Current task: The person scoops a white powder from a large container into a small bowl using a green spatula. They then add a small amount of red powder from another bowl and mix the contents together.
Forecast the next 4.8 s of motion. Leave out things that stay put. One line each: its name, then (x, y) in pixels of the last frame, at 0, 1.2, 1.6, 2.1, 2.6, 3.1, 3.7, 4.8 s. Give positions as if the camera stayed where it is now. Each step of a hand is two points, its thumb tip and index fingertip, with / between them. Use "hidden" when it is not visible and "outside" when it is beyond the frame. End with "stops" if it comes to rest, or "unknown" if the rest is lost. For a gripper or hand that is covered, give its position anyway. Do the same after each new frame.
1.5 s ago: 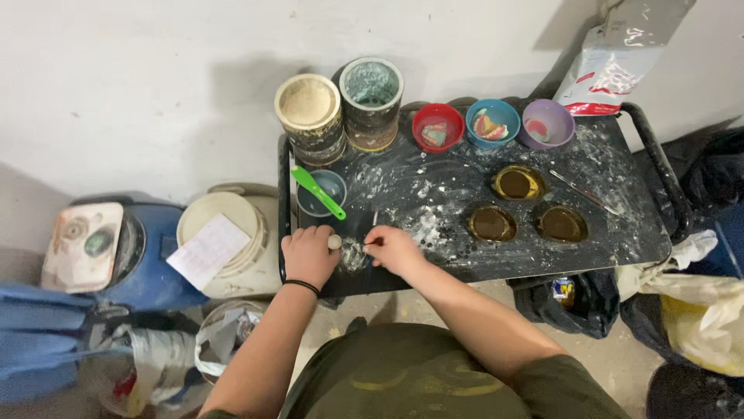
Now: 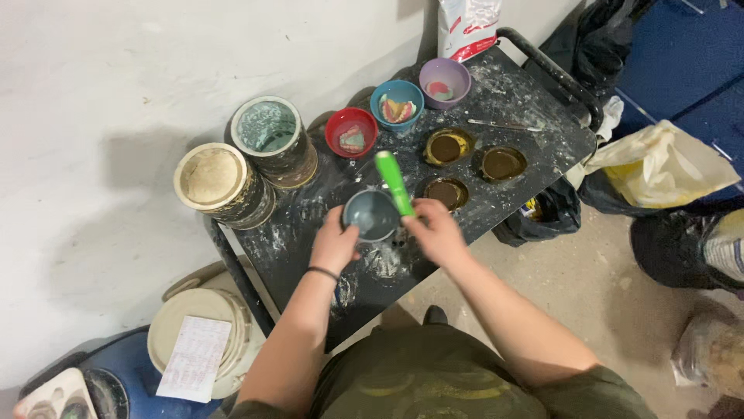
green spatula: (395, 185) (454, 201) (476, 191) (430, 151) (447, 144) (481, 121) (505, 166) (460, 162)
small grey mixing bowl: (371, 215) (413, 198) (434, 191) (439, 186) (445, 178) (450, 175) (430, 198) (430, 198)
large container of cream powder: (223, 186) (223, 186) (223, 186) (223, 186) (223, 186) (223, 186) (223, 186) (339, 203)
brass dental flask: (446, 192) (455, 196) (474, 189) (480, 184) stops
yellowish brass dental flask: (448, 147) (448, 147) (448, 147) (442, 150) (460, 143) (476, 135) stops
left hand: (354, 228)/(346, 210) (396, 208)/(380, 199) (414, 202)/(399, 192) (422, 202)/(405, 193) (419, 194)/(405, 181) (418, 186)/(411, 172) (262, 210)/(221, 194) (342, 230)/(326, 223)
right hand: (404, 220)/(411, 221) (468, 221)/(468, 187) (491, 210)/(490, 179) (450, 167)/(447, 138) (473, 161)/(467, 131) (488, 148)/(500, 117) (517, 187)/(505, 198) (458, 190)/(468, 199)

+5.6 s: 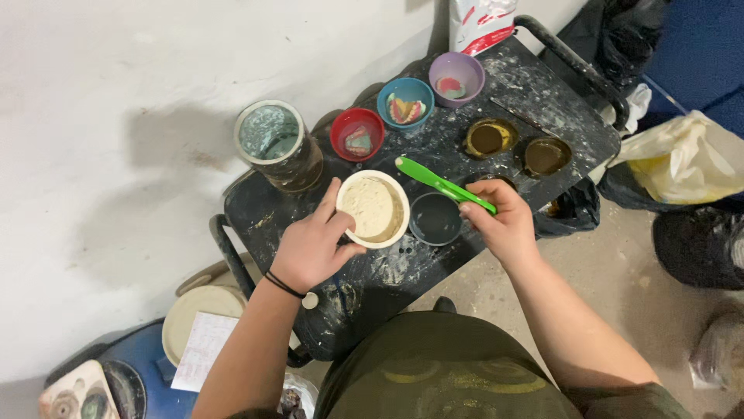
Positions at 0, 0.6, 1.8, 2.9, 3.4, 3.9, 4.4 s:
green spatula: (442, 185) (410, 196) (463, 199) (414, 207) (428, 203) (466, 220) (419, 206)
large container of cream powder: (370, 211) (375, 208) (378, 209) (382, 214) (384, 212) (380, 209) (386, 214)
left hand: (364, 249)/(346, 232) (377, 242)/(359, 227) (381, 244)/(364, 227) (382, 247)/(369, 232) (386, 247)/(370, 232) (380, 243)/(364, 229) (386, 251)/(372, 233)
right hand: (461, 207)/(471, 190) (421, 195)/(414, 187) (495, 184)/(485, 185) (425, 193)/(418, 197) (449, 190)/(440, 191) (470, 226)/(468, 214) (422, 203)/(418, 195)

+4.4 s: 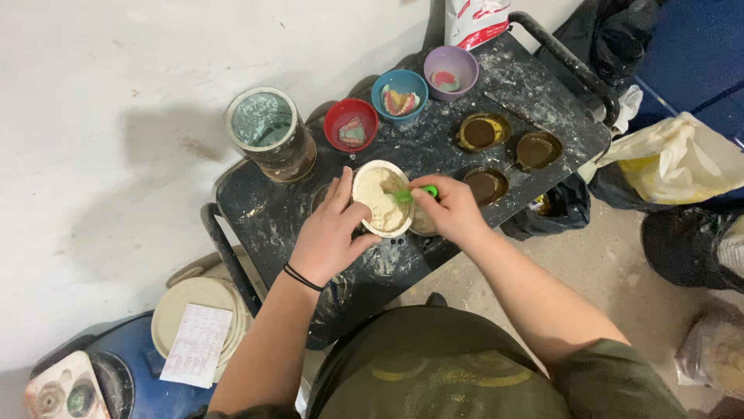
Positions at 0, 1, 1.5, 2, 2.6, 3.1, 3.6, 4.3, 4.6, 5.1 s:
green spatula: (412, 194) (467, 186) (457, 205) (430, 185) (412, 198) (472, 186) (462, 204) (461, 201) (410, 193) (410, 200)
right hand: (415, 191)/(411, 183) (497, 171)/(488, 172) (471, 210)/(467, 199) (447, 195)/(441, 185) (427, 186)/(421, 188) (499, 175)/(492, 173) (475, 203)/(471, 195) (476, 198)/(469, 194) (422, 194)/(415, 189) (427, 187)/(421, 188)

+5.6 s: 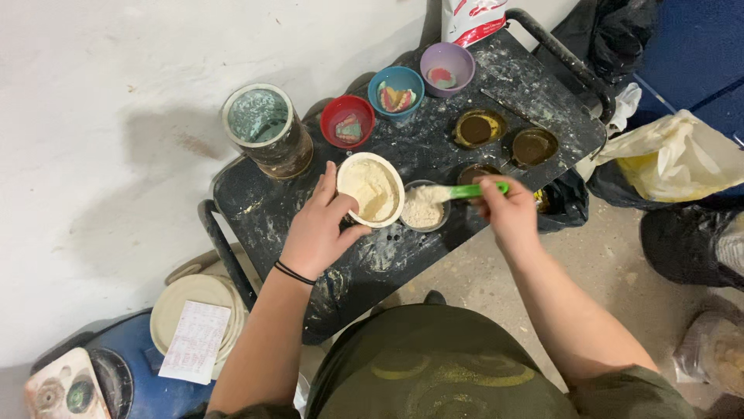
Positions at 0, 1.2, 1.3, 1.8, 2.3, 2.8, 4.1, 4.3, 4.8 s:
green spatula: (462, 192) (454, 205) (455, 205) (465, 191) (446, 179) (441, 208) (451, 211) (457, 208) (463, 207)
right hand: (484, 182)/(477, 180) (473, 194)/(467, 196) (474, 194)/(467, 195) (496, 178)/(488, 178) (466, 181)/(460, 171) (454, 210)/(451, 201) (464, 209)/(460, 204) (475, 203)/(472, 200) (486, 199)/(479, 199)

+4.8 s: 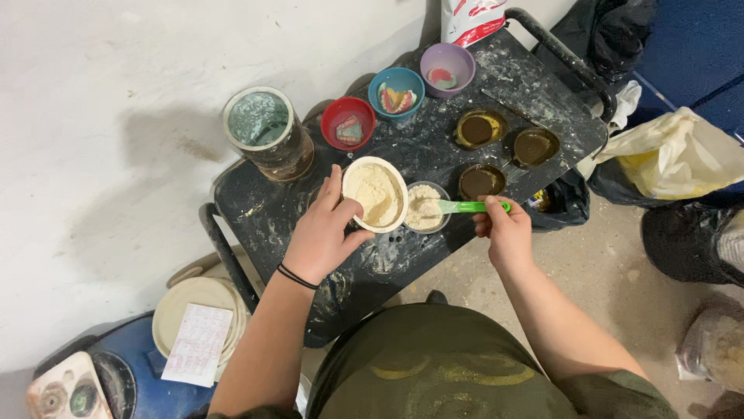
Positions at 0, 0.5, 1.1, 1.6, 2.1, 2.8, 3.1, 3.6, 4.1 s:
green spatula: (465, 207) (418, 198) (451, 212) stops
large container of cream powder: (372, 196) (375, 195) (239, 203) (229, 195) stops
left hand: (372, 232)/(356, 218) (374, 232)/(360, 218) (247, 229)/(222, 231) (239, 214)/(216, 213) (403, 220)/(388, 209) (404, 220)/(392, 202) stops
right hand: (488, 199)/(481, 199) (417, 206)/(413, 190) (461, 206)/(459, 203) (492, 163)/(485, 164) (412, 129)/(413, 106) (381, 144)/(386, 138) (395, 128)/(402, 124) (447, 92)/(457, 88) (459, 89)/(470, 82)

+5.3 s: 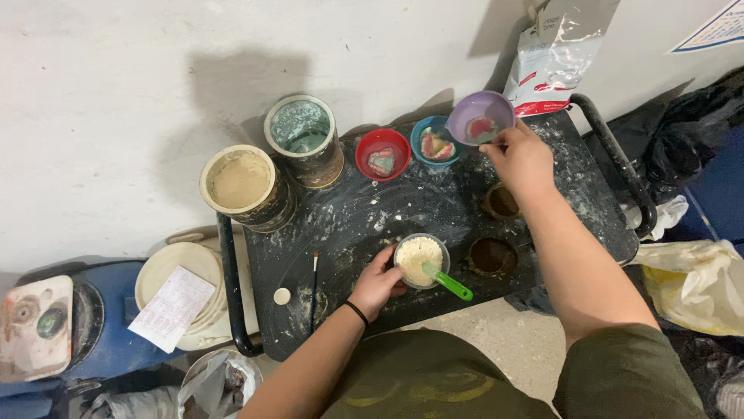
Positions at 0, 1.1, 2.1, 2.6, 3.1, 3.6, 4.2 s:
purple bowl with dental model: (481, 119) (501, 132) stops
red bowl with dental model: (382, 154) (382, 154) (382, 154) (382, 154) (382, 155) (417, 177) (500, 247)
left hand: (403, 267)/(399, 245) (401, 268)/(397, 247) (401, 269)/(397, 246) (404, 269)/(399, 247) (405, 269)/(398, 247) (401, 270)/(400, 243) (412, 249)/(413, 237)
right hand: (485, 149)/(496, 144) (496, 158)/(510, 149) (443, 154)/(445, 149) (451, 150)/(452, 146) (391, 184)/(393, 170) (425, 212)/(433, 195) (498, 285)/(517, 275)

